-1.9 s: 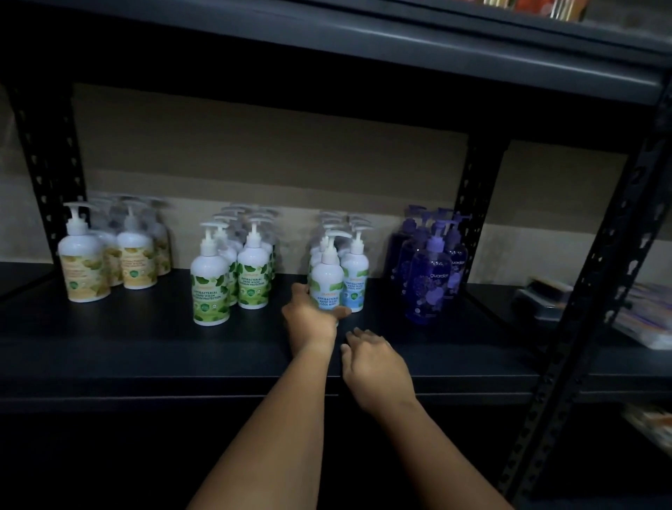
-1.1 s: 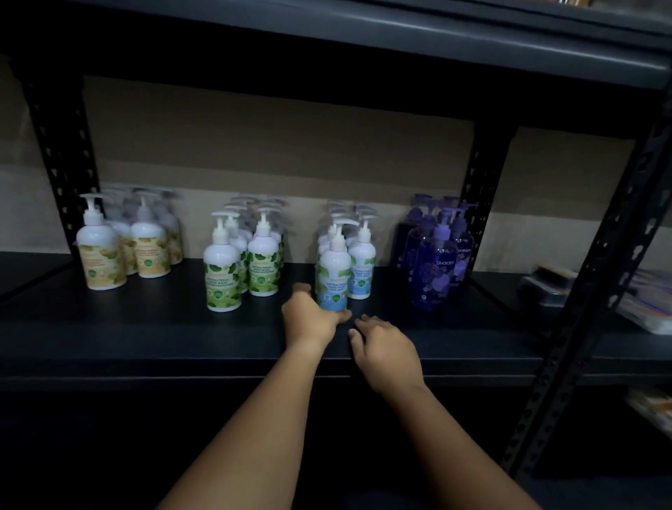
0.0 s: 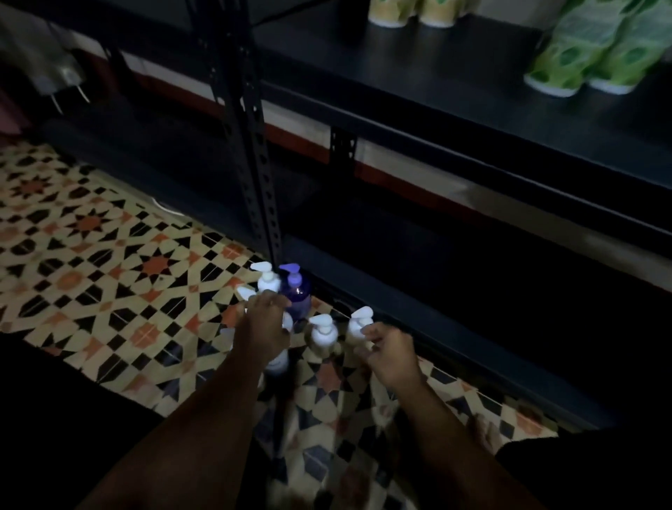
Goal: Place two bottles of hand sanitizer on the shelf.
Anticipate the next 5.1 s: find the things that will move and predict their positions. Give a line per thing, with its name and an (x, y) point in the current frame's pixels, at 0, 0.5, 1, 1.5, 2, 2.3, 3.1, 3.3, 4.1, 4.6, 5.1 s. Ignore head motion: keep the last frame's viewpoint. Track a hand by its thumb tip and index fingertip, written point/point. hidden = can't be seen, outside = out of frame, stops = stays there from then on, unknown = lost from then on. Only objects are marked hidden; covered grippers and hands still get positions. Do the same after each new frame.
white pump bottle with blue label: (284, 326) (284, 321) (296, 321) (331, 367) (363, 439) (366, 422) (377, 398) (375, 398) (391, 381) (452, 322) outside
white pump bottle with yellow label: (323, 335) (320, 339) (332, 349) (385, 385) (403, 427) (416, 426) (430, 397) (433, 399) (436, 387) (498, 350) (638, 67)
left hand: (279, 346)/(283, 321) (257, 347)/(268, 331) (291, 318)/(281, 303) (333, 308)/(312, 330) (378, 358)/(372, 345) (407, 408)/(378, 361) (406, 371)/(385, 347) (404, 378)/(382, 349) (412, 363)/(391, 325) (479, 314)/(450, 272) outside
right hand: (360, 352)/(362, 339) (316, 327)/(325, 339) (341, 342)/(338, 344) (398, 349)/(391, 357) (406, 367)/(404, 380) (386, 411)/(408, 389) (413, 368)/(434, 348) (405, 379)/(444, 352) (434, 364)/(450, 343) (478, 327)/(520, 298) (598, 30)/outside

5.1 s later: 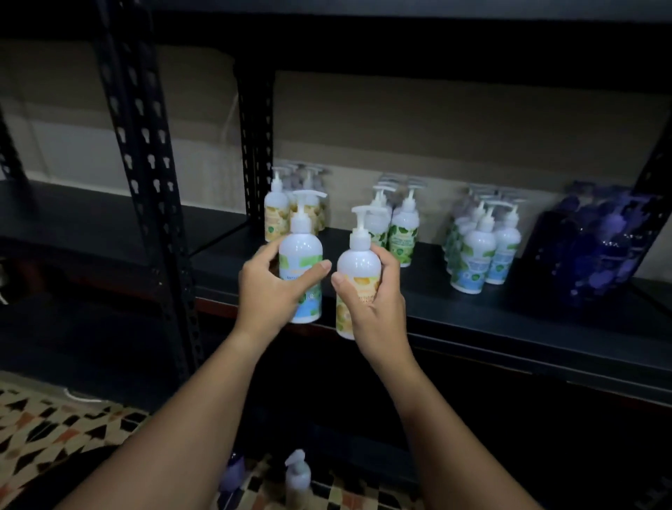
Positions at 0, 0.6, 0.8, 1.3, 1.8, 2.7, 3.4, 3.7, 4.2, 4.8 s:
white pump bottle with blue label: (301, 270) (264, 237) (252, 234) (238, 232) (237, 232) (249, 237) (402, 267) (473, 286) (510, 285) (528, 272)
white pump bottle with yellow label: (358, 286) (311, 247) (304, 235) (298, 220) stops
left hand: (329, 263)/(306, 243) (286, 232)/(260, 212) (273, 229)/(250, 210) (259, 224)/(238, 209) (258, 224)/(236, 209) (269, 230)/(249, 211) (426, 268)/(398, 237) (502, 287)/(469, 257) (533, 295)/(500, 247) (555, 283)/(519, 248)
right hand: (338, 277)/(366, 251) (286, 253)/(318, 222) (278, 251)/(311, 212) (277, 244)/(308, 219) (279, 245)/(311, 222) (293, 260)/(311, 241) (445, 304)/(447, 302) (525, 317)/(519, 310) (536, 317)/(527, 307) (535, 330)/(528, 322)

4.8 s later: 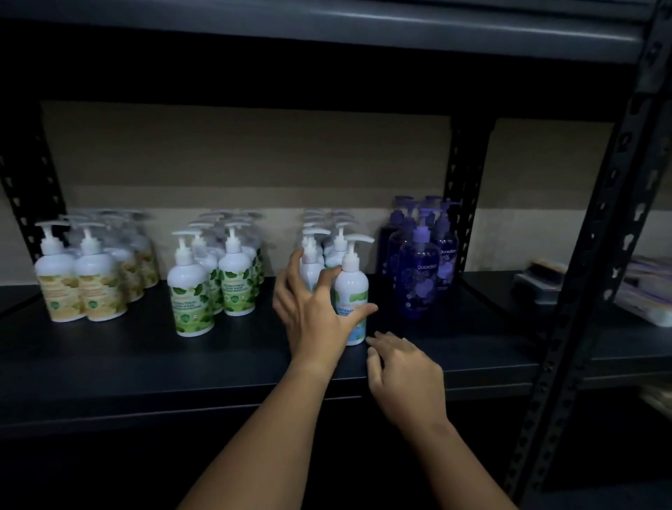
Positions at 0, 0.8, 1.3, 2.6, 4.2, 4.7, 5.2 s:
white pump bottle with blue label: (351, 300) (346, 290) stops
left hand: (378, 305)/(342, 274) (371, 294)/(334, 271) (371, 291)/(334, 269) (286, 352)/(275, 337) unknown
right hand: (373, 358)/(368, 350) (373, 358)/(367, 349) (373, 357)/(367, 348) (351, 368)/(348, 359) outside outside outside

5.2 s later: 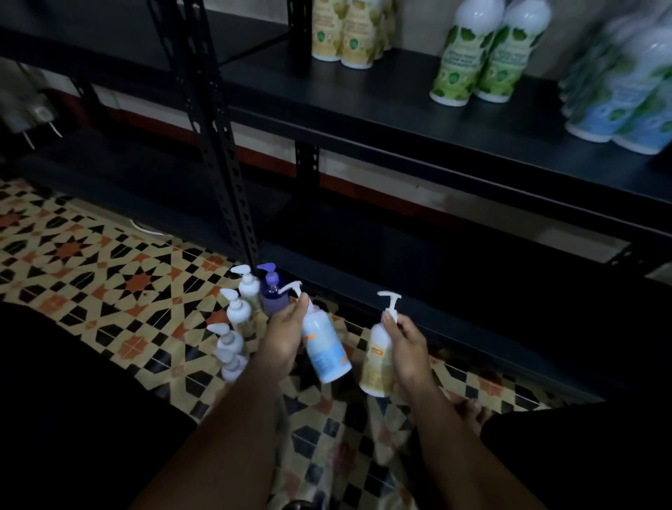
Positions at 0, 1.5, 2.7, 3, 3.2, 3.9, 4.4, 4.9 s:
white pump bottle with blue label: (323, 342) (336, 347) (344, 325) (352, 289) (354, 242) (322, 43) (278, 26) (261, 14)
white pump bottle with yellow label: (379, 355) (390, 353) (392, 335) (400, 308) (409, 269) (410, 37) (359, 40) (322, 9)
left hand: (307, 296)/(320, 312) (363, 335)/(344, 317) (367, 318)/(348, 294) (378, 283)/(353, 250) (383, 234)/(359, 198) (359, 20)/outside outside outside
right hand: (385, 314)/(378, 322) (367, 330)/(387, 311) (374, 320)/(391, 302) (379, 295)/(402, 272) (385, 255)/(414, 232) (377, 13)/outside (321, 44)/(371, 5) (286, 41)/outside

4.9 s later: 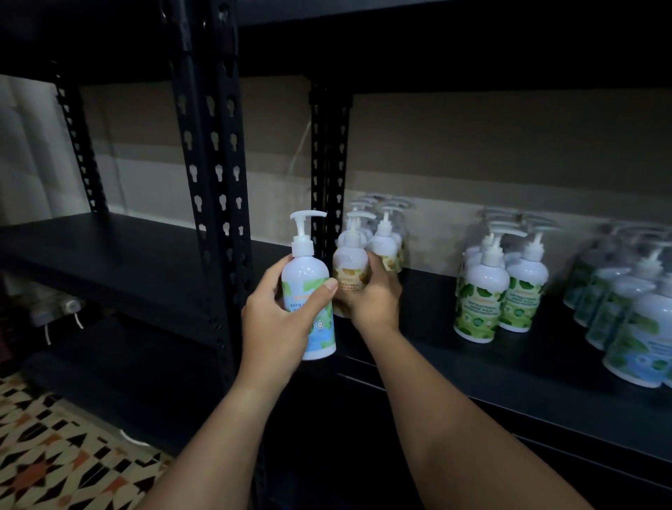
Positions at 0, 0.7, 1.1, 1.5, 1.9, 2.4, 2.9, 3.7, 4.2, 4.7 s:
white pump bottle with blue label: (308, 301) (303, 302) (304, 303) (306, 303) (306, 305) (378, 316) (634, 382) outside outside outside
left hand: (333, 282)/(306, 255) (330, 283)/(304, 257) (330, 284)/(304, 255) (332, 286)/(305, 256) (332, 289)/(307, 256) (407, 303)/(382, 265) outside/(642, 326) outside outside outside/(640, 384)
right hand: (319, 292)/(356, 256) (334, 288)/(363, 276) (326, 287)/(362, 275) (331, 292)/(358, 272) (333, 293)/(356, 275) (420, 344)/(426, 337) outside/(671, 422) outside outside outside

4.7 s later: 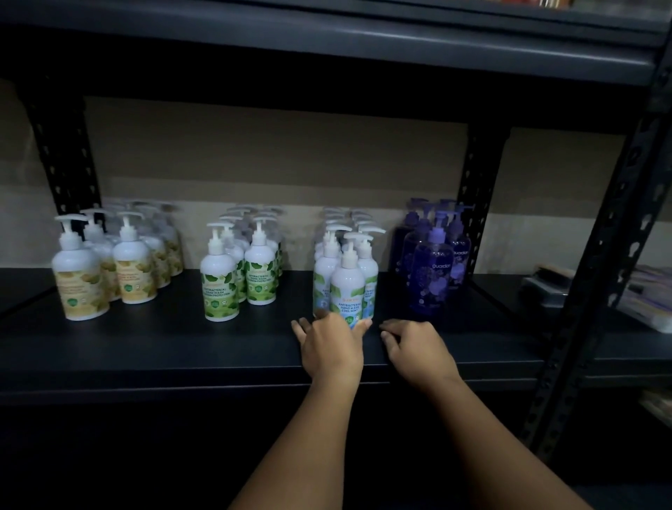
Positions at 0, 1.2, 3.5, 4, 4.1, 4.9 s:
white pump bottle with blue label: (348, 289) (349, 293) hidden hidden (312, 325) (312, 325)
left hand: (367, 313)/(328, 321) (363, 329)/(339, 311) outside outside outside outside
right hand: (384, 331)/(381, 324) (385, 331)/(381, 323) outside outside outside outside

